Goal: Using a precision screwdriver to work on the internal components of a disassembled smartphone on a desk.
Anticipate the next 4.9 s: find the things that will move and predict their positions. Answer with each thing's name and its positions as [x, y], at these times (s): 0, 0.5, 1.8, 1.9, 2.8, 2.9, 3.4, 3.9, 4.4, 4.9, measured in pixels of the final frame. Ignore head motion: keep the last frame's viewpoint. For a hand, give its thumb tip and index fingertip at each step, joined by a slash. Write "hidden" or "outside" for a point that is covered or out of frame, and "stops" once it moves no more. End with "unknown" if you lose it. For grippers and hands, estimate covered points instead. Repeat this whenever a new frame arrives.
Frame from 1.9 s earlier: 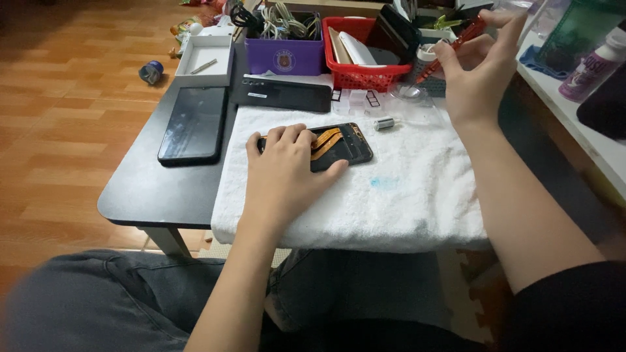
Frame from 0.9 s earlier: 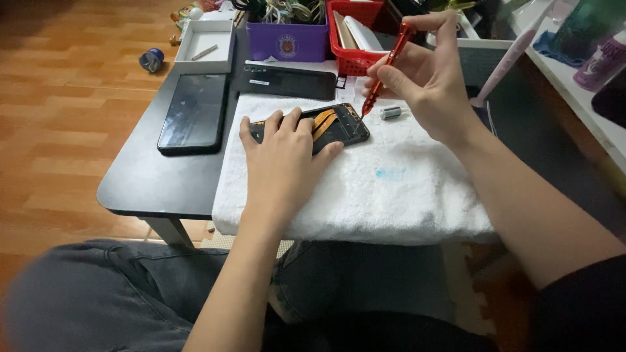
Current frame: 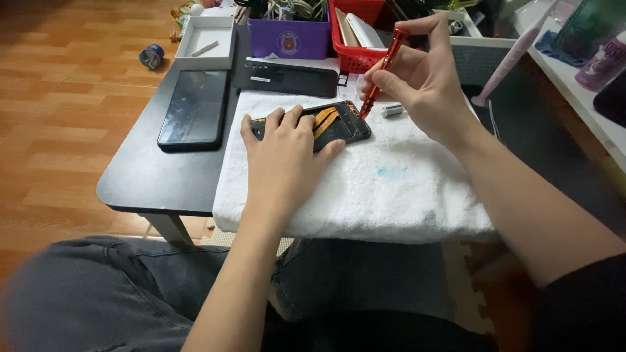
left hand: [342, 142]/[311, 127] [341, 143]/[312, 127] [342, 143]/[311, 127] [341, 142]/[313, 128] [335, 145]/[356, 126] [336, 145]/[357, 129] [334, 146]/[357, 133] [329, 149]/[356, 134] [336, 147]/[345, 138] [338, 145]/[345, 137]

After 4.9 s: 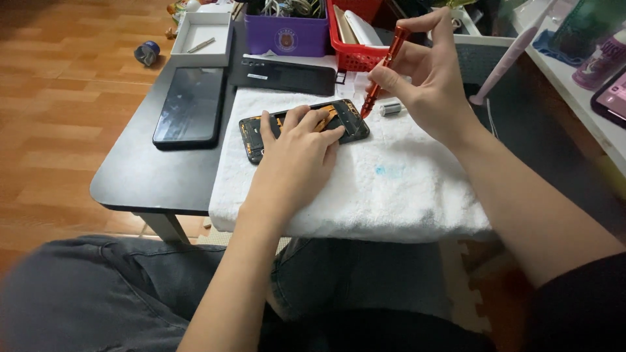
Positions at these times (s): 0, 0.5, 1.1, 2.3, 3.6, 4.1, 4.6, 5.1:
red precision screwdriver: [383, 72] [382, 72] [383, 71] [363, 79] [371, 74] stops
right hand: [371, 72]/[400, 35] [371, 72]/[400, 34] [371, 71]/[401, 33] [358, 86]/[364, 39] [359, 81]/[380, 35] [372, 72]/[387, 34] [367, 75]/[376, 35] [359, 88]/[379, 39]

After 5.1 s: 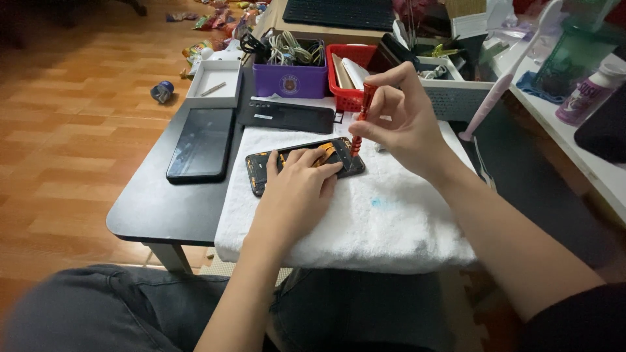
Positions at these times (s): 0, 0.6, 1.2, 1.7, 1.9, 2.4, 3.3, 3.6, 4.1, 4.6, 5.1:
right hand: [352, 131]/[368, 90] [363, 119]/[368, 74] [363, 118]/[365, 81] [357, 126]/[379, 87] [360, 119]/[372, 85] [360, 122]/[372, 83] [354, 128]/[371, 90] [353, 126]/[365, 88] [354, 129]/[371, 90] [357, 127]/[362, 79] [354, 130]/[372, 84]

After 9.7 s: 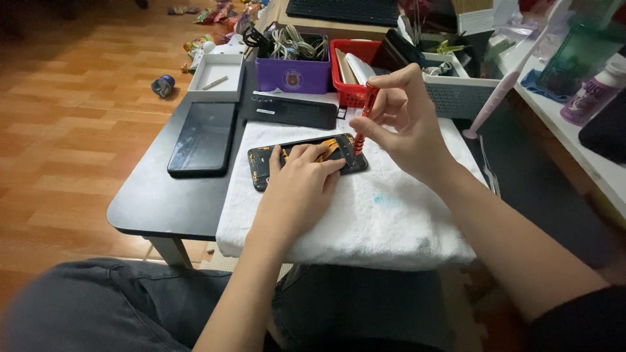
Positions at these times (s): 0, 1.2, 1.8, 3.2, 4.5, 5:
red precision screwdriver: [366, 118] [446, 74] [447, 74] [384, 88] [379, 97] [376, 100]
left hand: [336, 173]/[343, 165] [334, 173]/[343, 164] [335, 174]/[343, 165] [349, 163]/[333, 148] [329, 153]/[333, 149] [333, 157]/[311, 106]
right hand: [353, 123]/[373, 87] [443, 60]/[471, 42] [444, 63]/[472, 45] [386, 74]/[411, 48] [384, 87]/[406, 65] [382, 90]/[404, 71]

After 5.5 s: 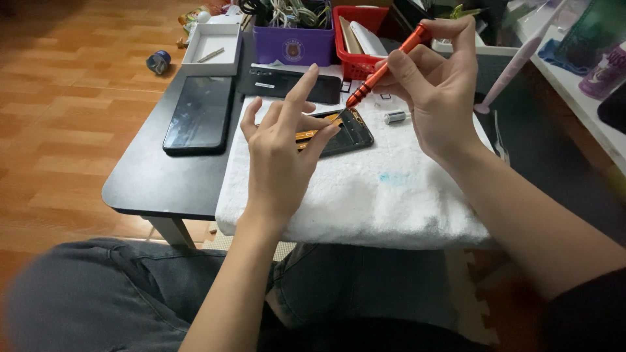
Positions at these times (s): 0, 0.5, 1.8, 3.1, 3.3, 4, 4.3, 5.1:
red precision screwdriver: [385, 67] [384, 69] [384, 70] [393, 62] [413, 51] [394, 72] [392, 74] [379, 78]
left hand: [337, 129]/[313, 76] [337, 127]/[315, 79] [336, 127]/[316, 79] [346, 139]/[311, 74] [341, 142]/[327, 115] [342, 153]/[333, 142] stops
right hand: [392, 55]/[419, 35] [391, 56]/[419, 36] [393, 56]/[417, 39] [405, 51]/[430, 26] [420, 35]/[455, 14] [391, 60]/[418, 28] [389, 62]/[414, 34] [366, 80]/[389, 39]

